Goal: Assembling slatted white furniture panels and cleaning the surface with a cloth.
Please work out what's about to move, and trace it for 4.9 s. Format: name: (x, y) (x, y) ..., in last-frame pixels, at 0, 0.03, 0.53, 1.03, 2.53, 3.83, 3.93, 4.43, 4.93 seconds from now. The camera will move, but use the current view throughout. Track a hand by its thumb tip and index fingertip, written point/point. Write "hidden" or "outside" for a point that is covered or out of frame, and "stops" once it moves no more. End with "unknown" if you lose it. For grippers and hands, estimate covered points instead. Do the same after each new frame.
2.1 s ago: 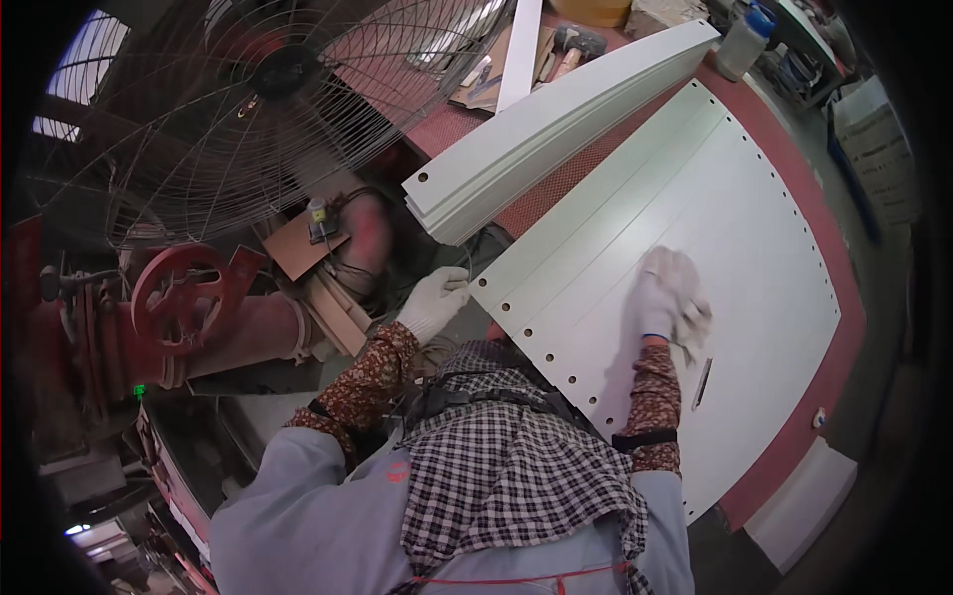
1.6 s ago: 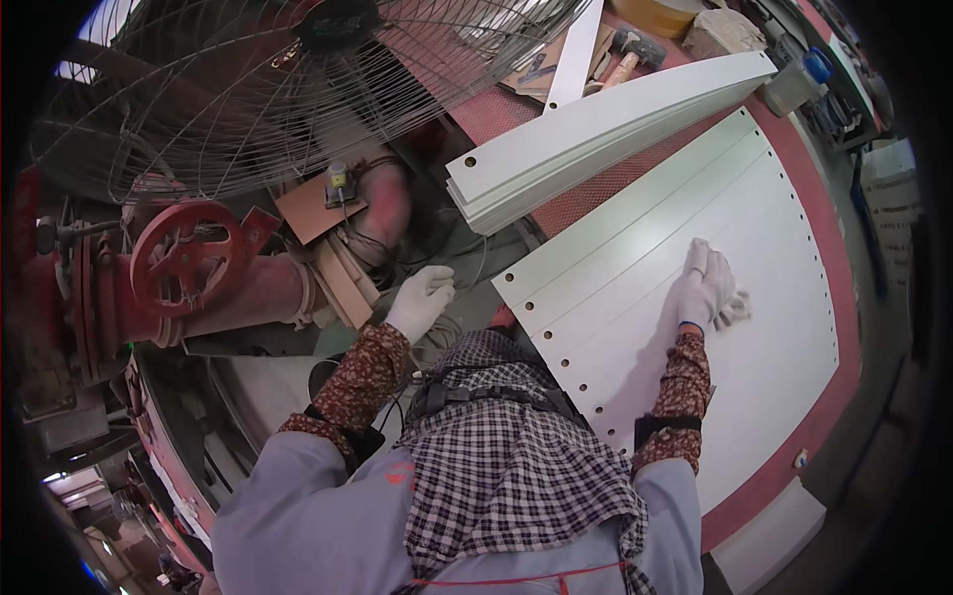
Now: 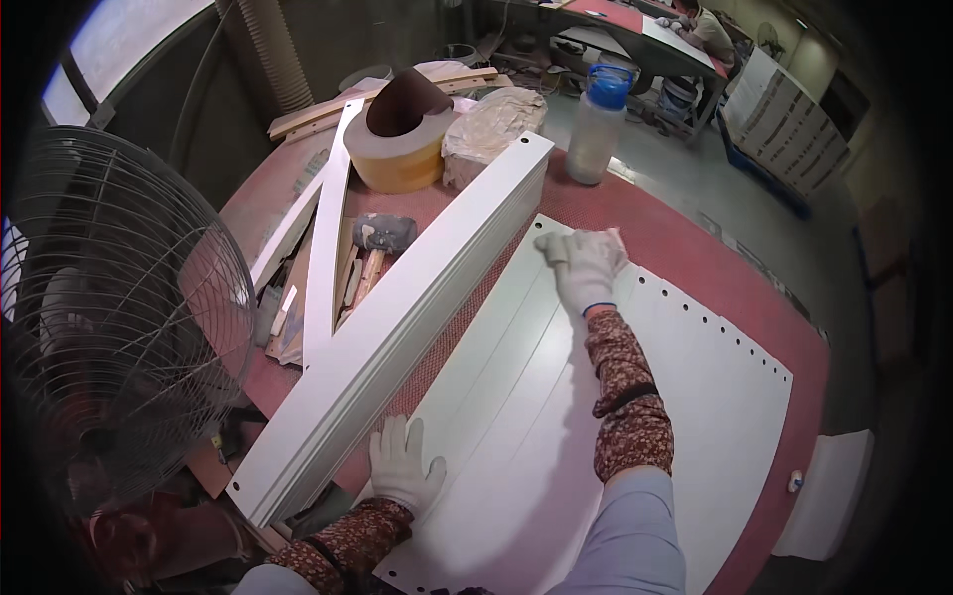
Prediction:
beige wiping cloth: (591, 245) (616, 250) (672, 284) (539, 379) (704, 412) (495, 511) (536, 495) (568, 593) (567, 511)
left hand: (439, 462)/(418, 424) (440, 463)/(420, 424) (430, 462)/(414, 421) (420, 453)/(408, 416) (431, 448)/(417, 409) (435, 447)/(420, 409) (434, 444)/(417, 407) (441, 437)/(429, 407) (437, 475)/(438, 452)
right hand: (561, 257)/(562, 253) (585, 244)/(587, 244) (649, 303)/(654, 280) (516, 429)/(513, 412) (669, 420)/(683, 397) (483, 574)/(470, 560) (500, 543)/(493, 524) outside (500, 516)/(521, 488)

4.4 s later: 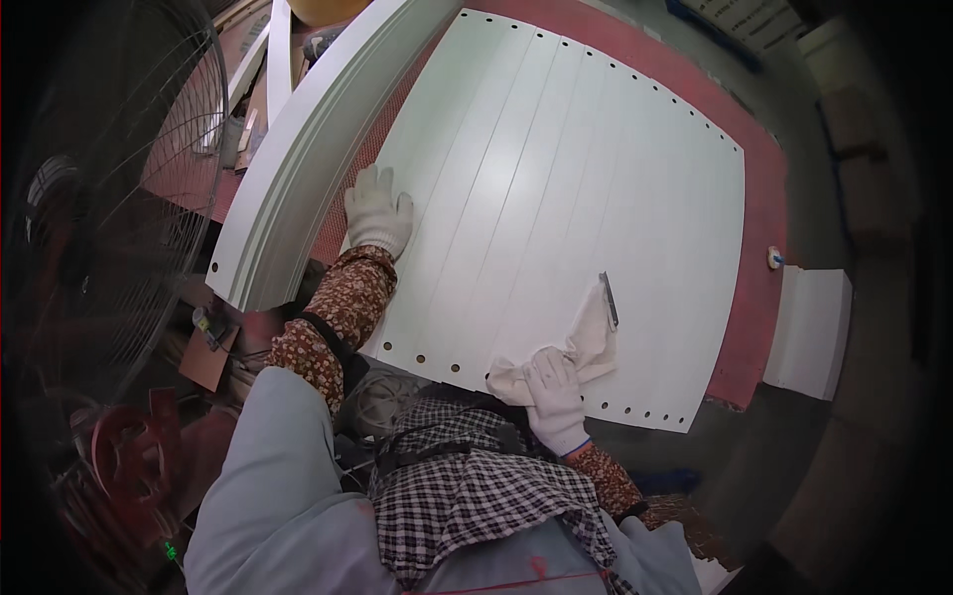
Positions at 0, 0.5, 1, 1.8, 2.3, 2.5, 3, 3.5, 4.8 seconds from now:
beige wiping cloth: (573, 350) (544, 249) (507, 264) (618, 387) (672, 397) (648, 392) (680, 331) (701, 302) (695, 118)
silver utility knife: (609, 299) (609, 299) (609, 299) (609, 299) (619, 301) (632, 279) stops
left hand: (404, 196)/(387, 172) (407, 234)/(403, 207) (407, 233)/(405, 207) (504, 258)/(511, 231) (607, 303)/(622, 276) (607, 280)/(614, 248) (609, 277)/(605, 242) (624, 279)/(606, 240) (614, 298)/(601, 254)
right hand: (529, 394)/(533, 367) (479, 268)/(492, 230) (457, 301)/(458, 265) (565, 379)/(586, 356) (645, 379)/(668, 358) (641, 393)/(657, 371) (640, 344)/(651, 313) (689, 285)/(697, 261) (659, 130)/(657, 112)

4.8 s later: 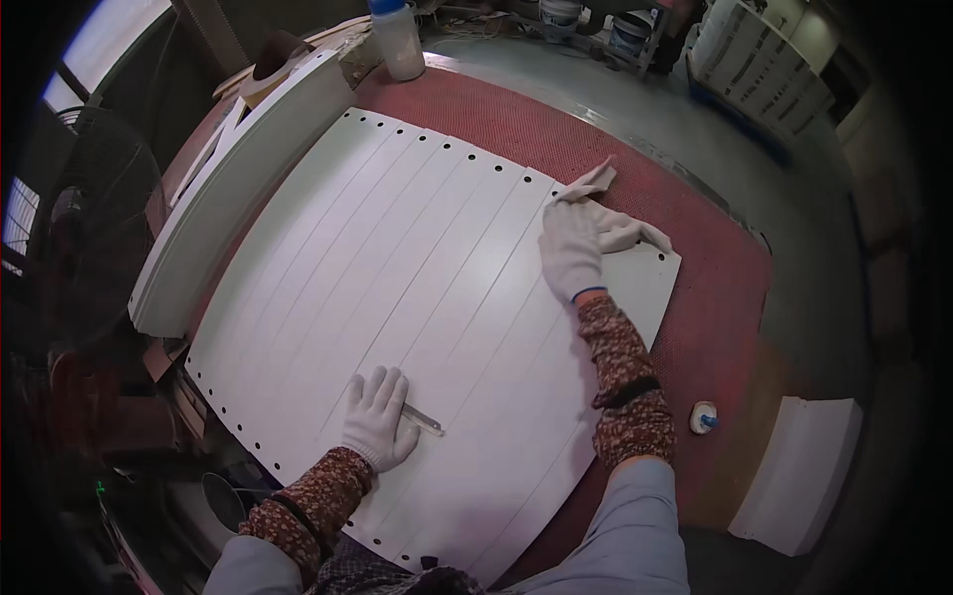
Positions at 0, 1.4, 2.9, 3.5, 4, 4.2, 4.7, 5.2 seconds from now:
beige wiping cloth: (608, 217) (638, 205) (432, 346) (607, 352) (531, 393) (599, 360) (306, 406) (495, 367)
silver utility knife: (421, 418) (421, 418) (421, 418) (412, 493) (419, 493) (405, 496) (262, 514) (272, 514)
left hand: (412, 430)/(399, 380) (423, 423)/(409, 376) (395, 487)/(384, 455) (384, 489)/(384, 484) (388, 490)/(391, 484) (372, 501)/(374, 496) (271, 526)/(266, 523) (282, 528)/(278, 528)
right hand: (545, 236)/(551, 212) (620, 218)/(642, 201) (417, 390)/(416, 365) (552, 366)/(567, 342) (521, 433)/(528, 405) (546, 377)/(569, 348) (301, 448)/(290, 435) (468, 396)/(469, 385)

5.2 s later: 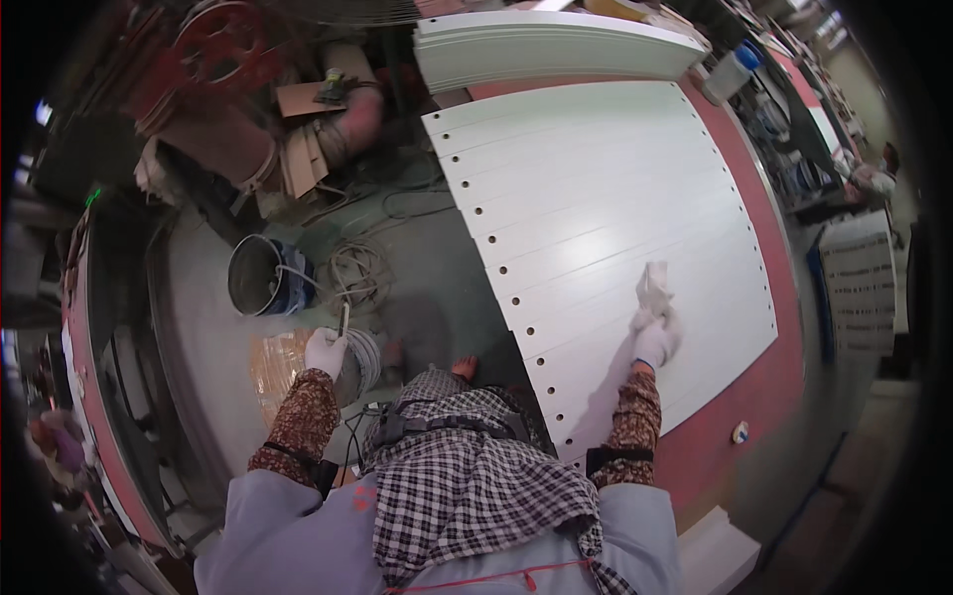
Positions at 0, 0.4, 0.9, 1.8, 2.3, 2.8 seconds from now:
beige wiping cloth: (657, 303) (520, 373) (546, 410) (668, 360) stops
silver utility knife: (344, 320) (416, 242) (610, 296) (636, 283) stops
left hand: (340, 341)/(331, 339) (411, 267)/(404, 263) (600, 308)/(591, 299) (495, 369)/(492, 372) (517, 385)/(511, 392) (513, 386)/(505, 391)
right hand: (644, 309)/(643, 303) (541, 377)/(541, 366) (583, 419)/(582, 409) (680, 403)/(679, 400) (738, 413)/(743, 414) (746, 415)/(743, 412)

